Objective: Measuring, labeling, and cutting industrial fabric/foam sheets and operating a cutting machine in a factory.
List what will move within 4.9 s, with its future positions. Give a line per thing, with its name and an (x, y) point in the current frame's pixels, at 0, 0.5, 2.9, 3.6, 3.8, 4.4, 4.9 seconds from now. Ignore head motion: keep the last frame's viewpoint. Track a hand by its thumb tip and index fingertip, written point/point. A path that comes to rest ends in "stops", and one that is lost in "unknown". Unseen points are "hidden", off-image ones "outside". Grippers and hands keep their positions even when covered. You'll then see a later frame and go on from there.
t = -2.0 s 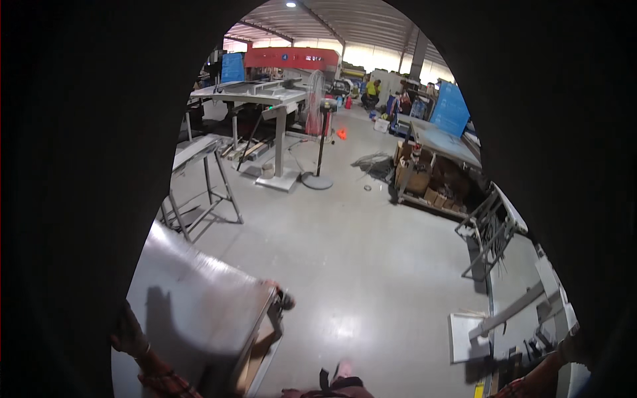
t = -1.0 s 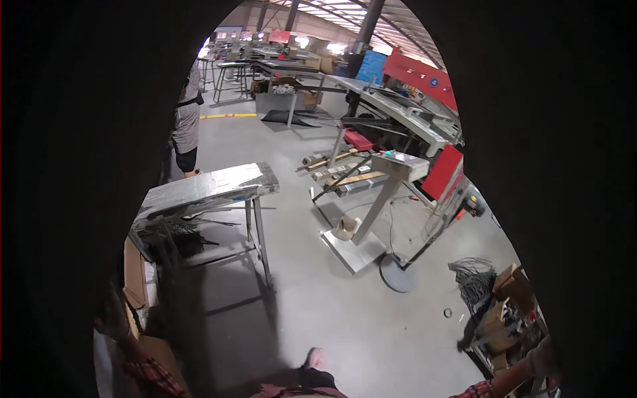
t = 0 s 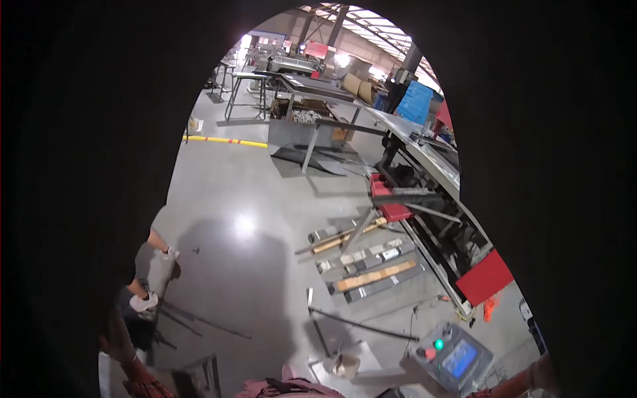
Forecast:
large dark grey foam sheet: (538, 109) (394, 61) (160, 49) (125, 72) (124, 76) (121, 100) (115, 111)
left hand: (103, 336)/(101, 303) (131, 203)/(133, 186) (153, 75)/(145, 76) (105, 101)/(98, 109) (102, 103)/(95, 113) (96, 124)/(93, 132) (93, 141)/(92, 152)

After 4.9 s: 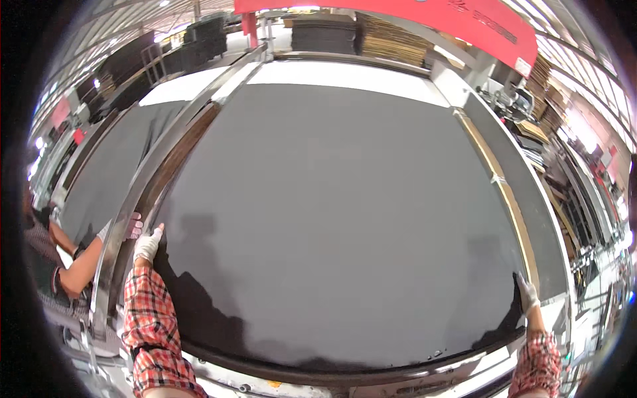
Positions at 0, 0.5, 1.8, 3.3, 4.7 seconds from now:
large dark grey foam sheet: (338, 214) (346, 204) (383, 179) (352, 192) (327, 190)
wooden stick with metal hook: hidden hidden (558, 365) (558, 365) (545, 355)
left hand: (162, 226)/(151, 235) (179, 234)/(163, 233) (479, 298)/(470, 288) (476, 304)/(464, 301) (485, 382)/(496, 368)
right hand: (517, 277)/(514, 277) (517, 287)/(527, 290) (557, 386)/(561, 381) (569, 352)/(568, 351) (527, 358)/(528, 353)

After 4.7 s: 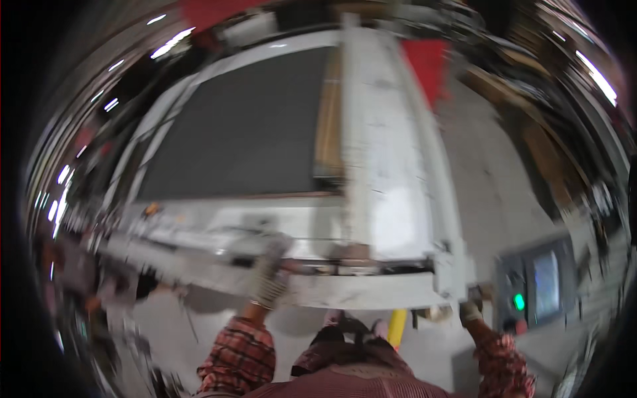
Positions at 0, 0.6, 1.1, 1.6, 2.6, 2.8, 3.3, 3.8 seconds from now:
large dark grey foam sheet: (249, 129) (249, 129) (249, 129) (249, 129) (249, 129) (249, 129) (249, 129) (255, 156)
wooden stick with metal hook: (476, 296) (303, 364) (190, 346) (204, 158) (308, 92) (303, 89) (268, 98) (244, 102)
left hand: (287, 267)/(287, 247) (299, 350)/(301, 345) (223, 339)/(233, 340) (224, 282)/(224, 262) (196, 206)/(194, 197) (200, 205)/(198, 196) (155, 193)/(149, 188) (140, 199)/(141, 201)
right hand: (464, 299)/(465, 292) (363, 304)/(363, 300) (345, 345)/(347, 344) (284, 288)/(290, 297) (331, 123)/(331, 129) (315, 112)/(315, 117) (288, 141)/(300, 131) (253, 138)/(267, 129)

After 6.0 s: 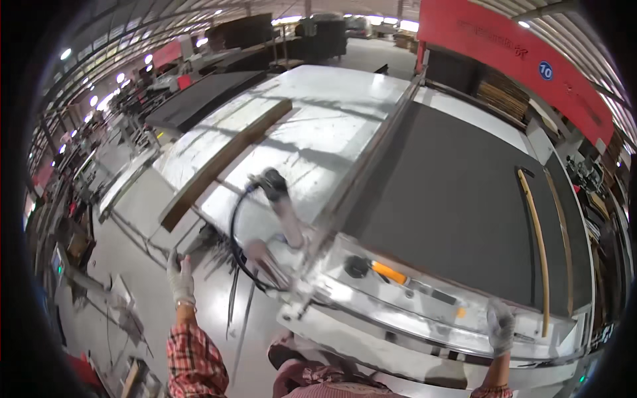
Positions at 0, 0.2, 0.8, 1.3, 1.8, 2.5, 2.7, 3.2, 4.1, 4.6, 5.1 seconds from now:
wooden stick with metal hook: (538, 244) (538, 244) (538, 244) (538, 244) (538, 244) (538, 244) (538, 244) (538, 244) (552, 242) (549, 209) (559, 215)
long brown bar: (224, 159) (236, 155) (267, 193) (291, 177) (365, 174) (341, 171) (345, 161) stops
left hand: (190, 258)/(181, 250) (188, 217)/(173, 200) (273, 242)/(265, 222) (290, 161)/(294, 162) (362, 177)/(365, 168) (342, 171)/(347, 168) (345, 203)/(352, 186) (335, 215)/(343, 216) (309, 240)/(305, 232) (502, 290)/(511, 270) (509, 297)/(513, 275)
right hand: (487, 317)/(490, 306) (376, 366)/(367, 361) (246, 298)/(255, 290) (274, 257)/(280, 256) (295, 246)/(310, 255) (267, 240)/(276, 243) (254, 283)/(266, 280) outside (552, 300)/(556, 294) (550, 242)/(548, 239) (552, 252)/(554, 243)

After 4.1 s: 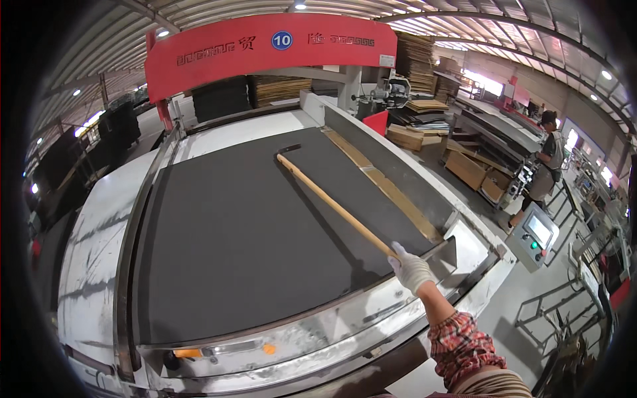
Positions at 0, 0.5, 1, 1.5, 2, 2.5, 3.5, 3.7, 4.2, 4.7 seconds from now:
wooden stick with metal hook: (340, 209) (332, 170) (343, 170) (397, 213) (397, 213) (397, 213) (380, 214) (458, 233) (477, 314) (481, 316)
left hand: (145, 355)/(143, 349) (310, 299)/(300, 276) (339, 290)/(327, 266) (352, 272)/(327, 257) (345, 259)/(314, 246) (352, 263)/(320, 248) (364, 241)/(354, 238) (439, 287)/(429, 286) (460, 314)/(460, 320) (396, 362)/(394, 362)
right hand: (393, 258)/(397, 245) (357, 199)/(356, 196) (366, 206)/(365, 195) (505, 253)/(506, 244) (541, 253)/(543, 248) (540, 250)/(542, 248) (513, 300)/(506, 292) (491, 299)/(477, 306) (509, 346)/(506, 342) (473, 321)/(472, 319)

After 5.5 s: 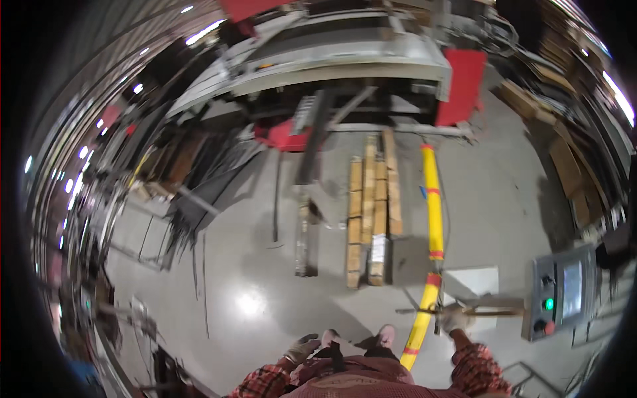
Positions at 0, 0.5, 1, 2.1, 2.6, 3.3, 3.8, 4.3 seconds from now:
long brown bar: hidden hidden hidden (235, 55) (235, 55) (242, 55) (221, 50) (237, 45)
bunch of black foam strips: hidden hidden hidden hidden (220, 55) (262, 51) (264, 53) (223, 79)
left hand: (318, 340)/(317, 336) (261, 347)/(265, 350) (212, 298)/(216, 299) (184, 196)/(187, 198) (200, 149)/(203, 151) (246, 79)/(252, 83) (216, 73)/(224, 73) (240, 61)/(245, 59)
right hand: (437, 315)/(446, 314) (370, 295)/(374, 293) (333, 279)/(336, 277) (225, 198)/(234, 198) (207, 84)/(213, 76) (262, 64)/(267, 61) (261, 65)/(273, 59) (228, 98)/(231, 99)

